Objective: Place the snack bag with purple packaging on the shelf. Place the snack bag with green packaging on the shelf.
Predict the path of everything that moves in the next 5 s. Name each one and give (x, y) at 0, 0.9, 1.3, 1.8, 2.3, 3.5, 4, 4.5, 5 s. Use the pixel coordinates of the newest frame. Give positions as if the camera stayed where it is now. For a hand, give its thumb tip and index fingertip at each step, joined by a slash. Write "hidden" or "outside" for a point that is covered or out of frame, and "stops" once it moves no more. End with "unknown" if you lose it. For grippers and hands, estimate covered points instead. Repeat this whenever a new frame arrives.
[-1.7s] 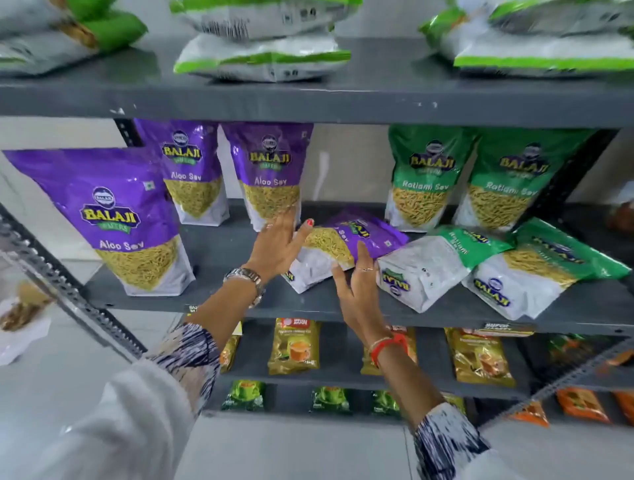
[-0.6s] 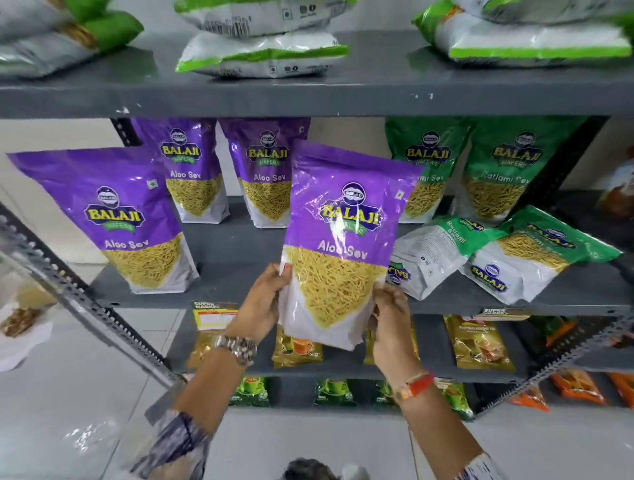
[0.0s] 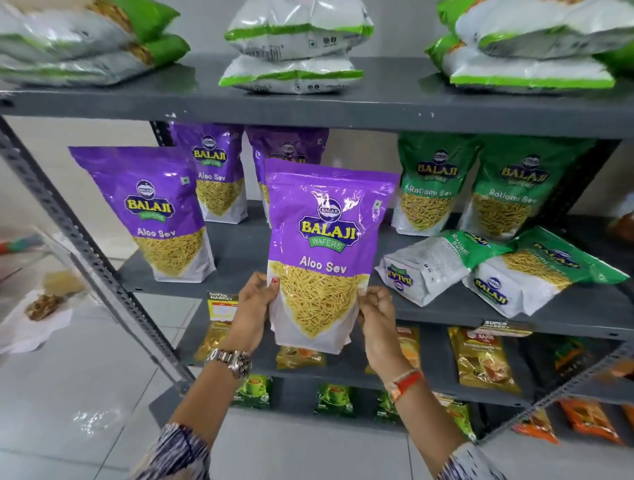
purple Balaji Aloo Sev bag: (322, 255) (257, 228) (242, 226) stops
green Balaji Ratlami Sev bag: (436, 263) (436, 263) (436, 263) (438, 264) (462, 262) (472, 249) (461, 262) (449, 250) (435, 229)
left hand: (279, 282)/(277, 287) (225, 251)/(226, 241) (298, 263)/(295, 252) (402, 242)/(406, 252) (412, 266)/(420, 266) (418, 239)/(430, 239) (420, 271)/(423, 254) (416, 258)/(419, 249) (404, 238)/(411, 227)
right hand: (358, 294)/(357, 293) (291, 246)/(290, 242) (425, 263)/(427, 250) (458, 263)/(455, 269) (490, 289)/(486, 288) (493, 323)/(449, 312) (477, 331)/(465, 307) (450, 313)/(452, 297) (439, 270)/(448, 254)

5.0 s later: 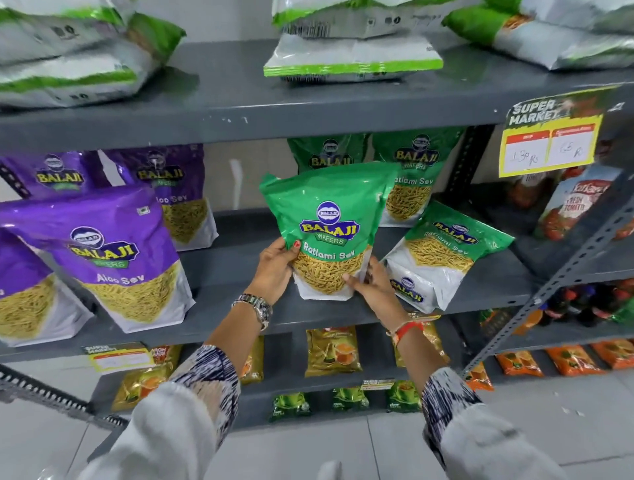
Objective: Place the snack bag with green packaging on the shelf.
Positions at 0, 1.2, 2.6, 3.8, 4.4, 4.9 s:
green Balaji Ratlami Sev bag: (443, 255) (438, 260) (496, 292) (436, 228) (453, 221) (453, 221)
left hand: (301, 247)/(306, 233) (427, 244)/(413, 250) (470, 339)/(457, 319) (407, 256)/(386, 241) (397, 261)/(386, 250) (279, 263)/(268, 260)
right hand: (340, 275)/(351, 254) (458, 266)/(453, 279) (524, 327)/(515, 307) (442, 255)/(446, 239) (466, 259)/(480, 246) (357, 276)/(366, 254)

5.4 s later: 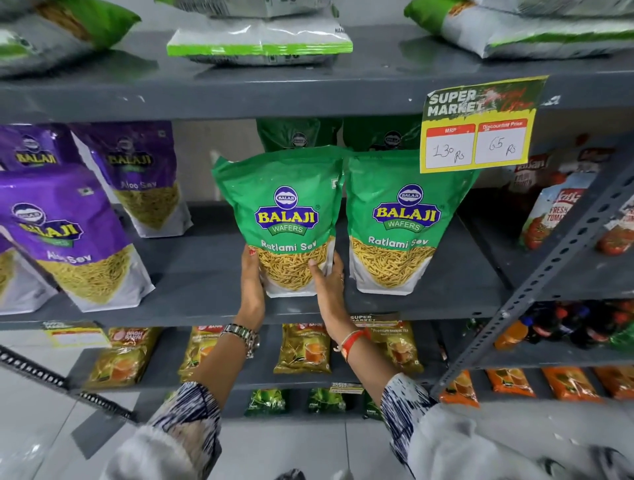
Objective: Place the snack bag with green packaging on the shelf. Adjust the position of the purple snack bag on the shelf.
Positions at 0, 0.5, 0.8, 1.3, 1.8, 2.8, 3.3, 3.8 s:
purple Balaji Aloo Sev bag: (64, 242) (64, 242) (64, 242) (72, 244) (59, 240) (85, 238) stops
left hand: (256, 249)/(256, 240) (236, 261)/(231, 251) (136, 298)/(144, 292) (40, 287)/(43, 275) (73, 301)/(51, 267) (97, 299)/(76, 268) (81, 308)/(62, 275) outside
right hand: (306, 259)/(331, 245) (312, 277)/(329, 265) (240, 303)/(248, 289) (117, 274)/(149, 260) (104, 228)/(149, 221) (115, 190)/(121, 193) (131, 255)/(145, 252) outside/(30, 275)

